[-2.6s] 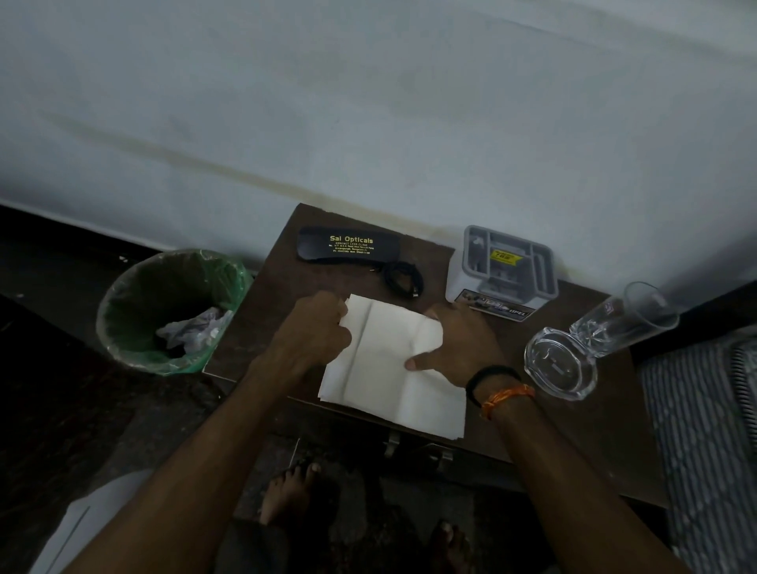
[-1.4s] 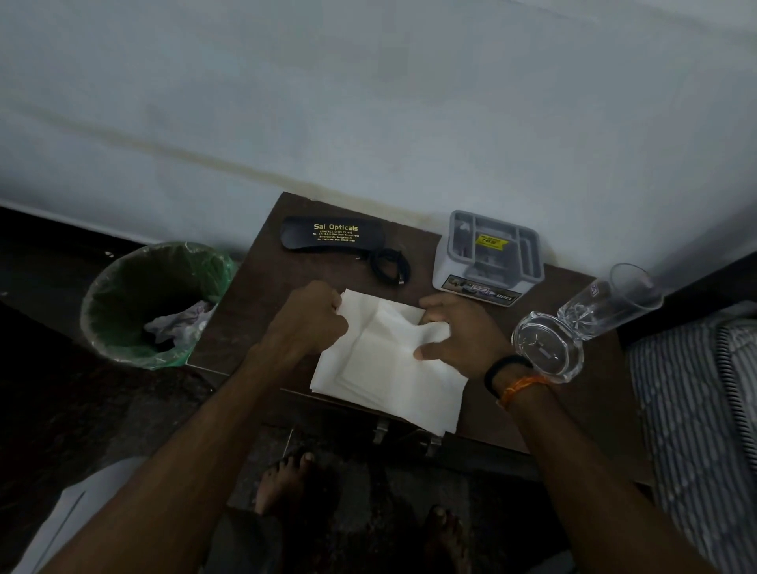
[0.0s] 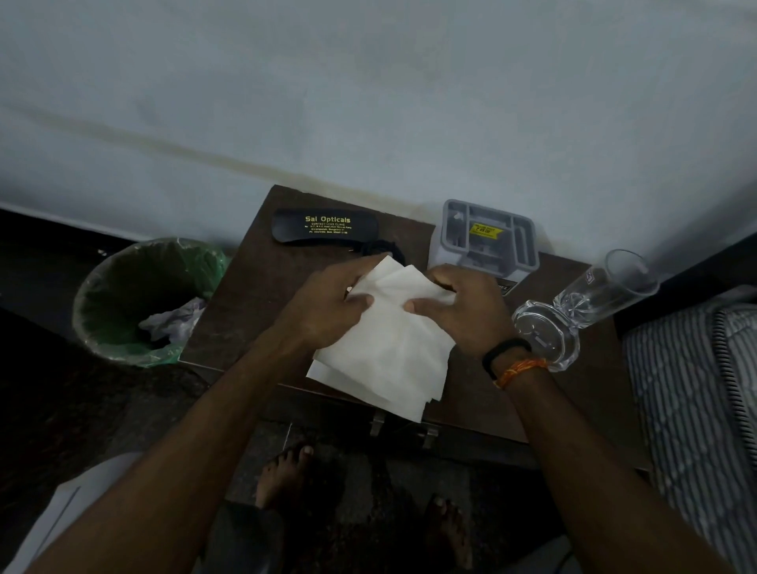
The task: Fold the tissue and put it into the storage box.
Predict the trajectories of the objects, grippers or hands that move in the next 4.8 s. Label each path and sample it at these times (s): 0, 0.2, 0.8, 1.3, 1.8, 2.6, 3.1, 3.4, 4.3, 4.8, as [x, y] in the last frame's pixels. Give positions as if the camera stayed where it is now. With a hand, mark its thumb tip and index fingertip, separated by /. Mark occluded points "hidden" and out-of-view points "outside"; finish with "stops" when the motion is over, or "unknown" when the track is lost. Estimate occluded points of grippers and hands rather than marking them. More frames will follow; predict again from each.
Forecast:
stack of white tissues: [388, 331] [387, 329] [392, 310] [435, 293] [516, 304] [474, 318] [467, 327] [471, 325] [546, 346] [532, 348]
left hand: [371, 294]/[375, 256] [365, 292]/[380, 244] [388, 286]/[384, 264] [413, 289]/[411, 253] [480, 304]/[479, 274] [452, 319]/[443, 283] [466, 315]/[456, 280] [462, 325]/[458, 284] [530, 335]/[530, 310] [534, 346]/[522, 306]
right hand: [405, 301]/[419, 290] [414, 290]/[415, 274] [400, 288]/[409, 243] [454, 315]/[447, 292] [496, 328]/[520, 284] [471, 337]/[487, 301] [472, 331]/[473, 297] [479, 334]/[483, 293] [540, 352]/[553, 325] [533, 357]/[547, 324]

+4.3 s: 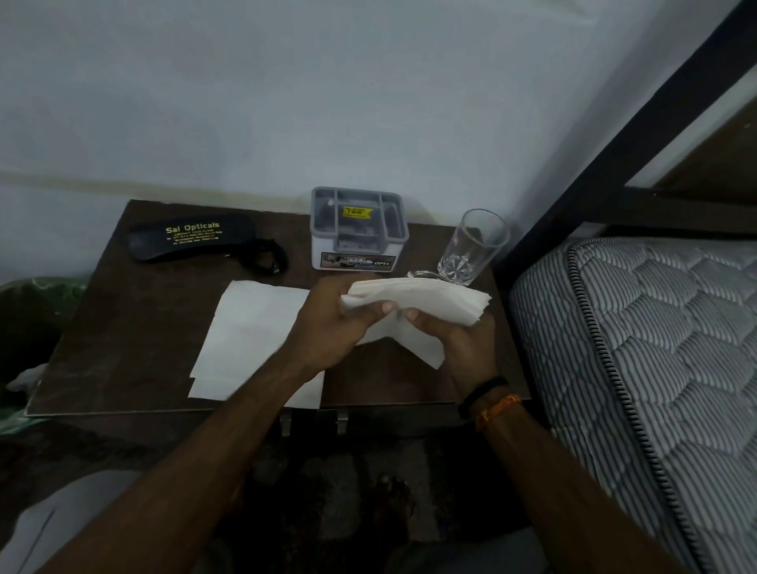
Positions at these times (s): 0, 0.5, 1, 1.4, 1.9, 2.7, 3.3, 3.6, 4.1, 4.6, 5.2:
stack of white tissues: [414, 309] [404, 313] [389, 383] [387, 303] [422, 289] [398, 303] [388, 307] [383, 307] [379, 305] [378, 304] [370, 317]
left hand: [394, 302]/[392, 278] [398, 311]/[387, 277] [379, 352]/[383, 332] [363, 291]/[361, 268] [395, 307]/[394, 271] [386, 310]/[378, 275] [365, 319]/[367, 285] [367, 312]/[365, 279] [343, 302]/[352, 280] [314, 296]/[333, 298] [303, 299]/[328, 313]
right hand: [412, 316]/[422, 289] [406, 322]/[417, 288] [397, 370]/[389, 331] [414, 303]/[404, 286] [408, 298]/[427, 267] [394, 317]/[411, 286] [394, 321]/[390, 293] [389, 316]/[385, 286] [390, 306]/[380, 287] [422, 290]/[425, 299] [403, 302]/[399, 284]

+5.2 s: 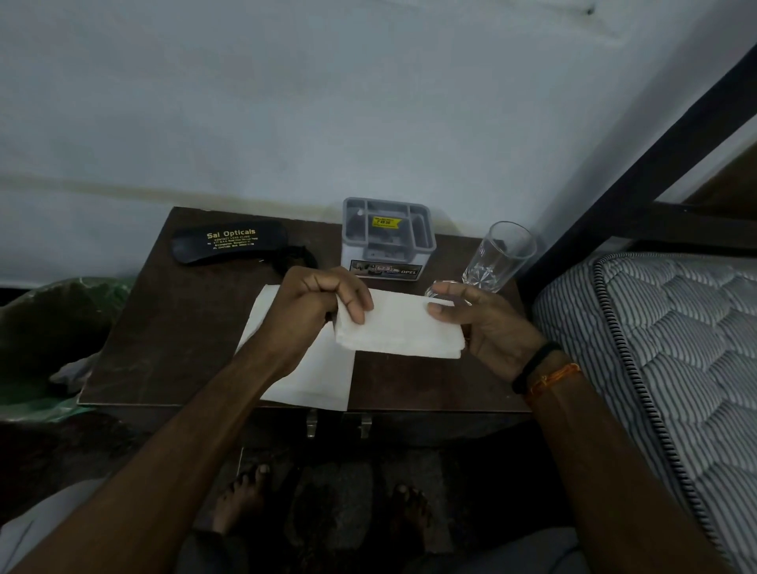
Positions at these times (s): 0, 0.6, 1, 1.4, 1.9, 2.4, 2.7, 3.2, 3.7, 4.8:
stack of white tissues: [400, 323] [395, 348] [383, 335] [384, 304] [382, 296] [367, 254] [368, 257] [401, 164] [411, 160] [410, 159]
left hand: [337, 304]/[363, 318] [376, 298]/[379, 285] [381, 341]/[391, 319] [384, 306]/[384, 282] [375, 329]/[369, 297] [362, 281]/[356, 234] [355, 281]/[361, 253] [377, 192]/[362, 161] [385, 189]/[375, 174] [379, 206]/[370, 184]
right hand: [432, 310]/[426, 293] [428, 302]/[422, 297] [438, 271]/[443, 259] [383, 312]/[377, 307] [374, 328]/[387, 284] [379, 263]/[397, 236] [377, 281]/[374, 260] [397, 194]/[409, 192] [400, 198]/[411, 186] [403, 208]/[412, 197]

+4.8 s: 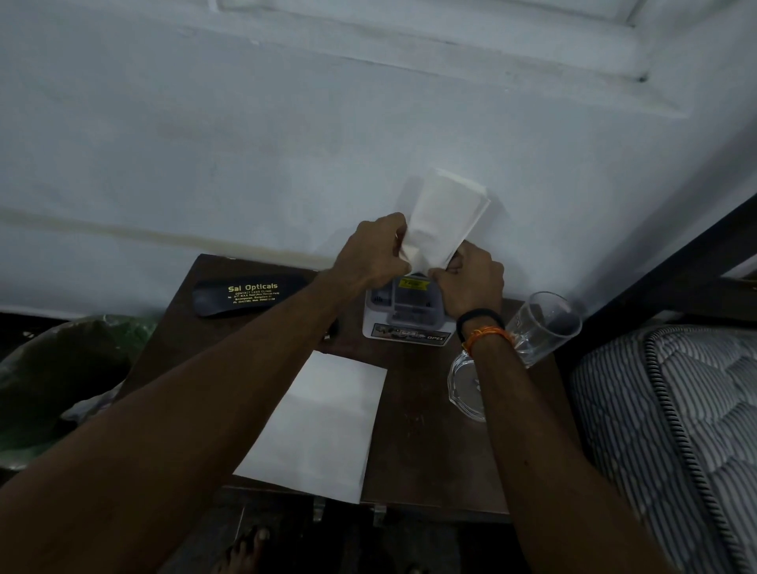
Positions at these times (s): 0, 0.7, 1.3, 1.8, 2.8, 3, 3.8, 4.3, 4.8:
stack of white tissues: [444, 221] [431, 224] [435, 224] [430, 227] [426, 243] stops
stack of white tissues: [318, 425] [318, 425] [318, 425] [318, 425] [318, 425] [318, 425] [303, 442] [294, 437] [303, 389]
left hand: [408, 268]/[399, 244] [413, 266]/[397, 243] [420, 266]/[398, 235] [419, 268]/[399, 237] [412, 267]/[408, 231] [413, 268]/[407, 232] [306, 410]/[309, 381] [309, 430]/[305, 401] [313, 356]/[307, 327]
right hand: [433, 271]/[443, 259] [439, 270]/[442, 267] [431, 258]/[439, 253] [423, 249]/[439, 241] [429, 266]/[442, 251] [428, 269]/[441, 253] [343, 403]/[359, 353] [334, 400]/[356, 376] [364, 364]/[370, 334]

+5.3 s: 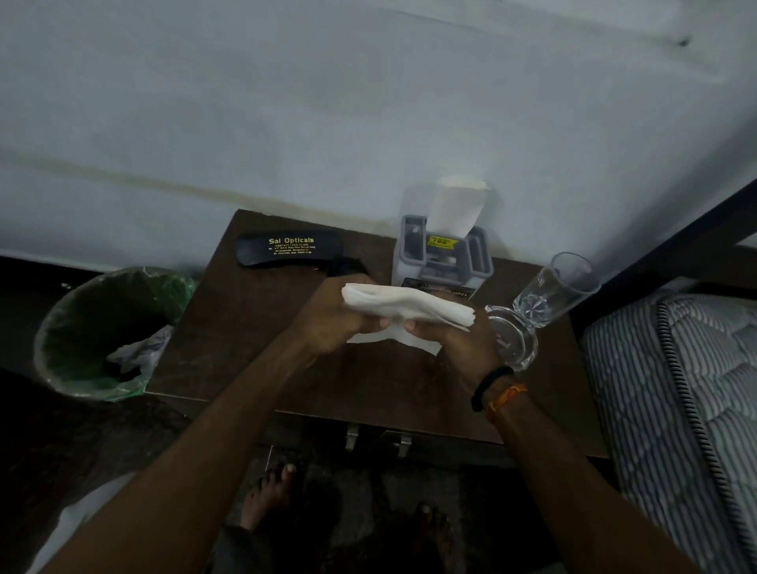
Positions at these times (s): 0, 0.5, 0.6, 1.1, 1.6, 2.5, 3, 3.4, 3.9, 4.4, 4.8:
stack of white tissues: [405, 311] [406, 320] [404, 317] [399, 308] [407, 301] [431, 307] [413, 322] [404, 339] [410, 299] [412, 297] [417, 299]
left hand: [386, 324]/[385, 297] [391, 321]/[389, 299] [392, 320]/[388, 296] [390, 298]/[384, 279] [392, 305]/[393, 282] [354, 293]/[371, 297] [425, 328]/[420, 318] [390, 339]/[402, 329] [381, 296]/[391, 281] [381, 299]/[389, 277] [388, 313]/[386, 278]
right hand: [409, 325]/[416, 297] [412, 324]/[419, 300] [411, 323]/[418, 298] [411, 314]/[408, 290] [414, 314]/[407, 284] [459, 293]/[476, 304] [435, 308]/[423, 295] [431, 327]/[420, 305] [431, 309]/[425, 290] [431, 313]/[426, 286] [431, 320]/[428, 290]

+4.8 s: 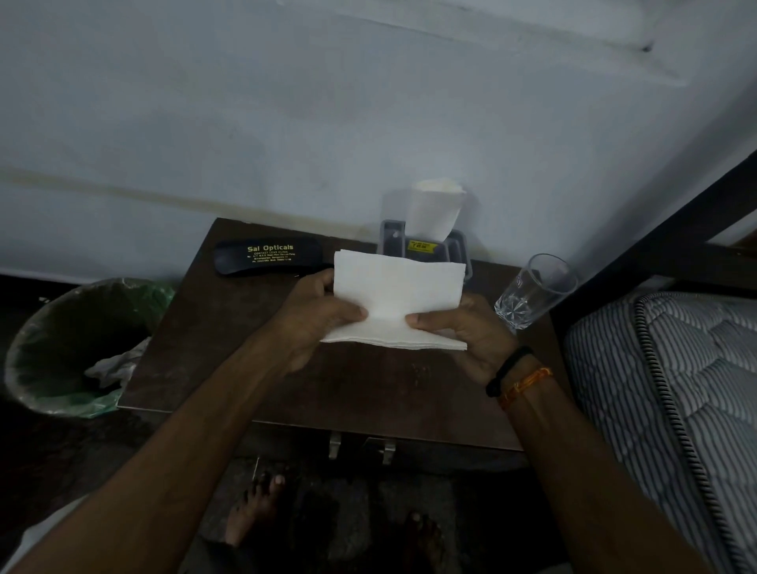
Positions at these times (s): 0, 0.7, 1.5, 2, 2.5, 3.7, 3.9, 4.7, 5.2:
stack of white tissues: [395, 303] [399, 310] [413, 309] [413, 326] [408, 271] [437, 222] stops
left hand: [365, 318]/[364, 283] [340, 308]/[365, 306] [343, 303]/[366, 309] [405, 343]/[409, 317] [406, 288]/[396, 264] [414, 242]/[403, 212] [414, 240]/[404, 212] [418, 246]/[401, 215] [431, 238]/[407, 202]
right hand: [409, 323]/[406, 294] [439, 318]/[441, 314] [442, 311]/[465, 291] [440, 282]/[440, 269] [419, 295]/[421, 292] [436, 247]/[446, 245] [437, 247]/[450, 252] [438, 240]/[450, 250] [439, 239]/[450, 243]

